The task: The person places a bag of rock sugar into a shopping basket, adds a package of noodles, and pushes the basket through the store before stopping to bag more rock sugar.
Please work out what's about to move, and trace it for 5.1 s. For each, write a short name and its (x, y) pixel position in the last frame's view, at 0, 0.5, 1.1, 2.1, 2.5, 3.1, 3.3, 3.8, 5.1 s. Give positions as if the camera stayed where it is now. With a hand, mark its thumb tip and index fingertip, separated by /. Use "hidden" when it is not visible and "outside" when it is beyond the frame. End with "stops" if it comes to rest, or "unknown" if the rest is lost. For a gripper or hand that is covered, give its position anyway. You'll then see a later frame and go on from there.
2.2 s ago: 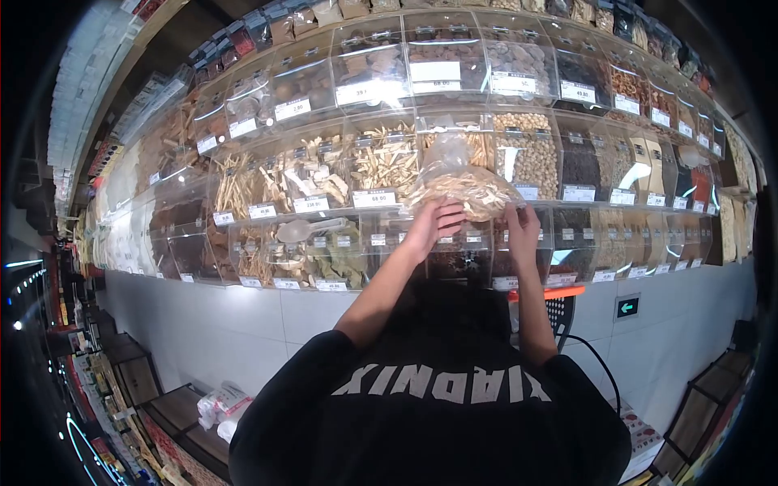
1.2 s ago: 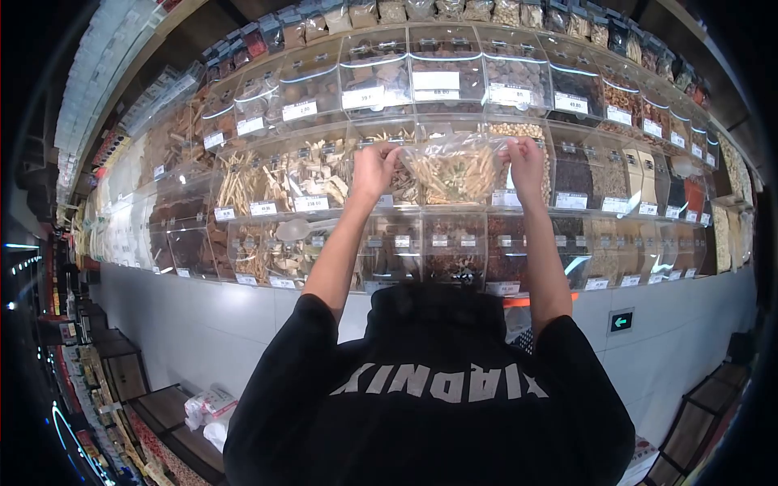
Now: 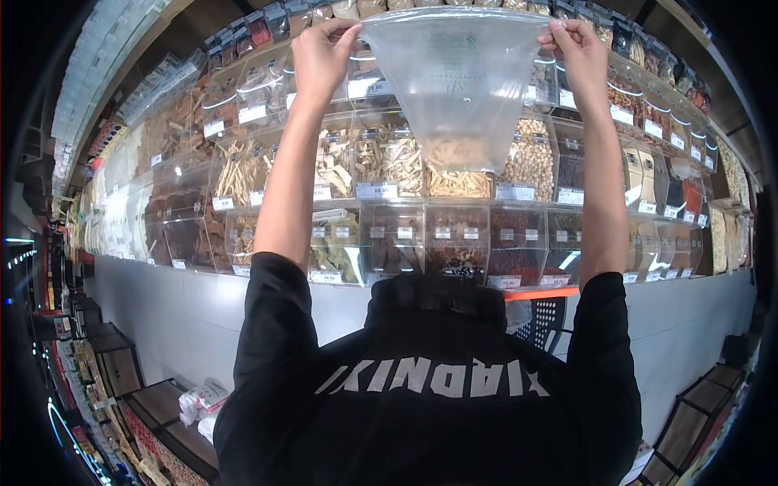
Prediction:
clear zip plastic bag: (457, 83) (449, 48) (433, 171) (457, 236) (456, 235) (455, 235) (454, 234) (453, 193) (454, 184)
left hand: (362, 28)/(358, 25) outside (508, 269)/(515, 258) (461, 201)/(444, 171) (463, 197)/(446, 171) (389, 193)/(372, 183) (389, 198)/(380, 197) (389, 156)/(375, 138) (420, 164)/(415, 135)
right hand: (556, 25)/(550, 25) (616, 20)/(604, 12) (539, 163)/(523, 163) (477, 174)/(487, 156) (470, 159)/(474, 141) (531, 204)/(542, 203) (527, 204)/(530, 208) (532, 161)/(533, 168) (504, 111)/(494, 116)

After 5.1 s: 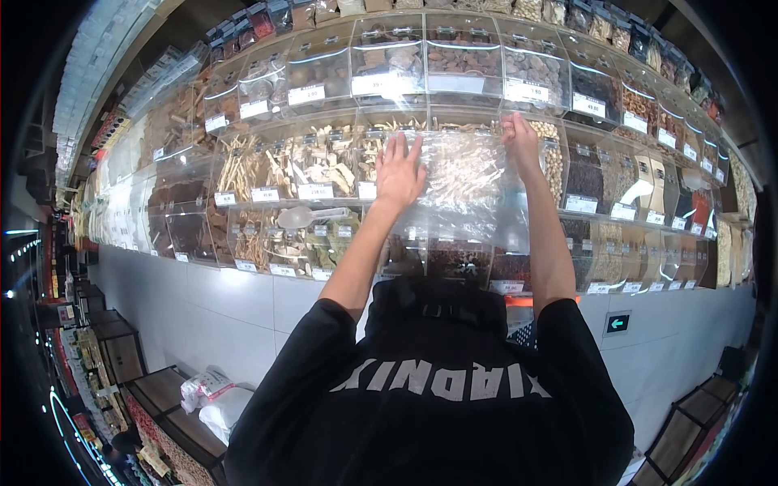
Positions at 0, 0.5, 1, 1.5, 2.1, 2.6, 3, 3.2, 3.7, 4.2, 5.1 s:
clear bin lid with price label: (462, 97) (464, 117) (463, 135) (462, 155) (462, 166) (459, 169) (459, 169) (459, 169) (459, 169) (459, 169) hidden
black shopping basket with orange handle: (521, 330) (521, 330) (521, 330) (521, 330) (521, 330) (521, 330) (521, 330) (521, 330) (521, 330) (506, 376) (502, 470)
left hand: (425, 166)/(421, 136) (419, 160)/(413, 139) (418, 149)/(408, 143) (433, 161)/(445, 162) (434, 194)/(429, 181) (446, 223)/(435, 191) unknown
right hand: (514, 114)/(504, 117) (522, 118)/(508, 123) (520, 127)/(508, 128) (515, 133)/(510, 134) (506, 189)/(507, 184) (466, 227)/(484, 197) (464, 230)/(485, 204) (472, 260)/(493, 242) (449, 324)/(454, 323) (524, 284)/(523, 291) (461, 369)/(469, 363)

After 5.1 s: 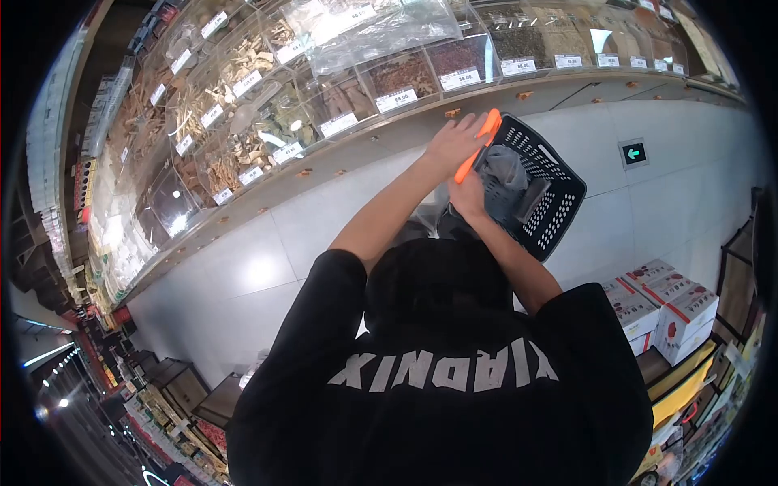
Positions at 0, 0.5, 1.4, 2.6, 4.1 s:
black shopping basket with orange handle: (523, 188) (452, 344) (373, 453) (473, 409) (294, 339)
left hand: (471, 146)/(489, 135) (463, 229)/(469, 221) (437, 332)/(435, 325) (490, 305)/(484, 302) (428, 274)/(427, 274)
right hand: (451, 176)/(459, 169) (449, 238)/(461, 226) (469, 338)/(475, 331) (496, 297)/(497, 290) (425, 262)/(425, 257)

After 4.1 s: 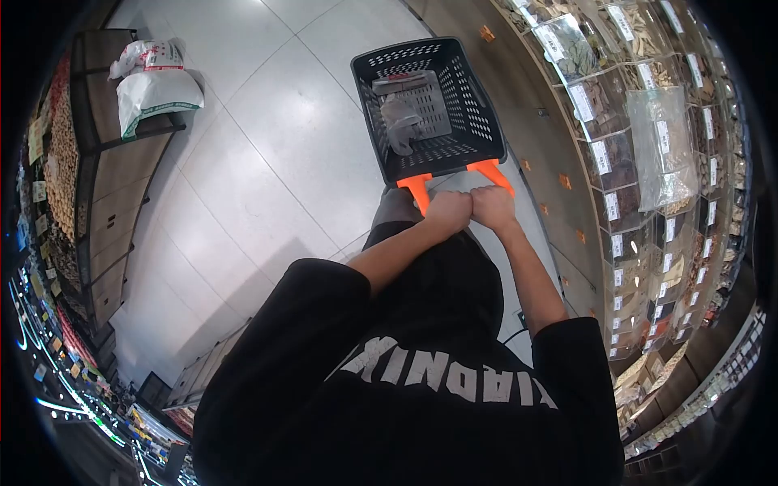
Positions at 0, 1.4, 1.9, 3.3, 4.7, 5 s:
black shopping basket with orange handle: (425, 112) (411, 27) outside outside outside outside
left hand: (466, 213)/(462, 210) (432, 99)/(425, 98) (410, 49)/(405, 50) outside outside outside
right hand: (475, 204)/(479, 203) (445, 88)/(449, 90) (423, 42)/(425, 41) outside outside outside

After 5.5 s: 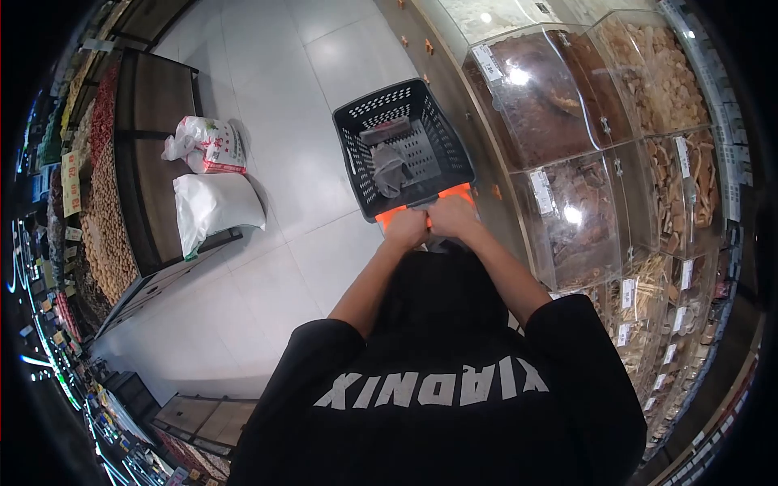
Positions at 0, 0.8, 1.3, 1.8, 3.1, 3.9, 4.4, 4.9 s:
black shopping basket with orange handle: (402, 148) (380, 111) (373, 108) (380, 113) (396, 121) stops
translucent bag of rock sugar: (389, 170) (389, 170) (389, 170) (389, 170) (389, 170) (389, 170) (410, 147) (410, 155)
left hand: (427, 228)/(421, 224) (417, 157)/(414, 153) (444, 117)/(438, 121) (471, 100)/(465, 110) (460, 128)/(464, 134) (356, 169)/(359, 174) (407, 143)/(393, 151) (398, 152)/(393, 158)
right hand: (439, 224)/(442, 219) (428, 151)/(429, 147) (447, 114)/(451, 96) (461, 140)/(462, 137) (466, 127)/(466, 112) (437, 159)/(440, 160) (428, 152)/(437, 156) (427, 152)/(430, 158)

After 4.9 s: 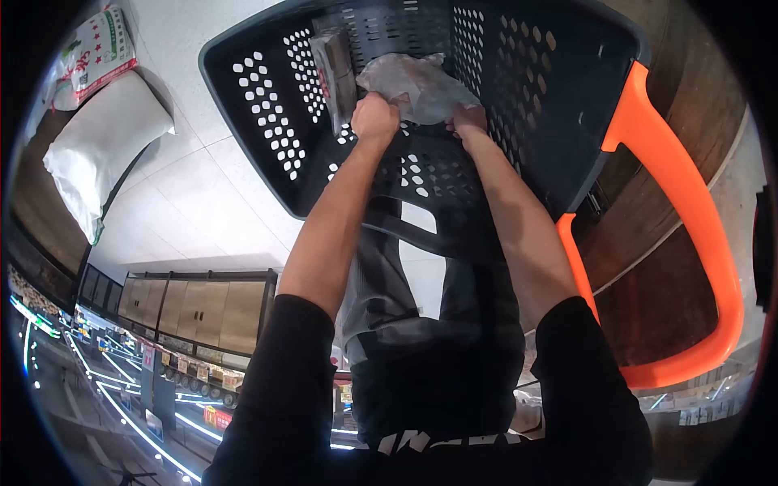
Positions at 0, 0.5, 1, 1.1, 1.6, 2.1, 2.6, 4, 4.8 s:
translucent bag of rock sugar: (416, 89) (413, 110) (426, 208) (424, 269) outside outside outside (681, 452) (694, 400)
left hand: (396, 100)/(380, 103) (369, 145)/(357, 150) (390, 238)/(385, 265) (395, 306)/(387, 328) outside outside outside unknown
right hand: (454, 105)/(452, 113) (468, 116)/(466, 121) (499, 203)/(482, 217) (494, 252)/(474, 264) (508, 467)/(482, 466) (528, 447)/(522, 439) (539, 456)/(543, 465) (650, 431)/(671, 416) (657, 415)/(676, 402)

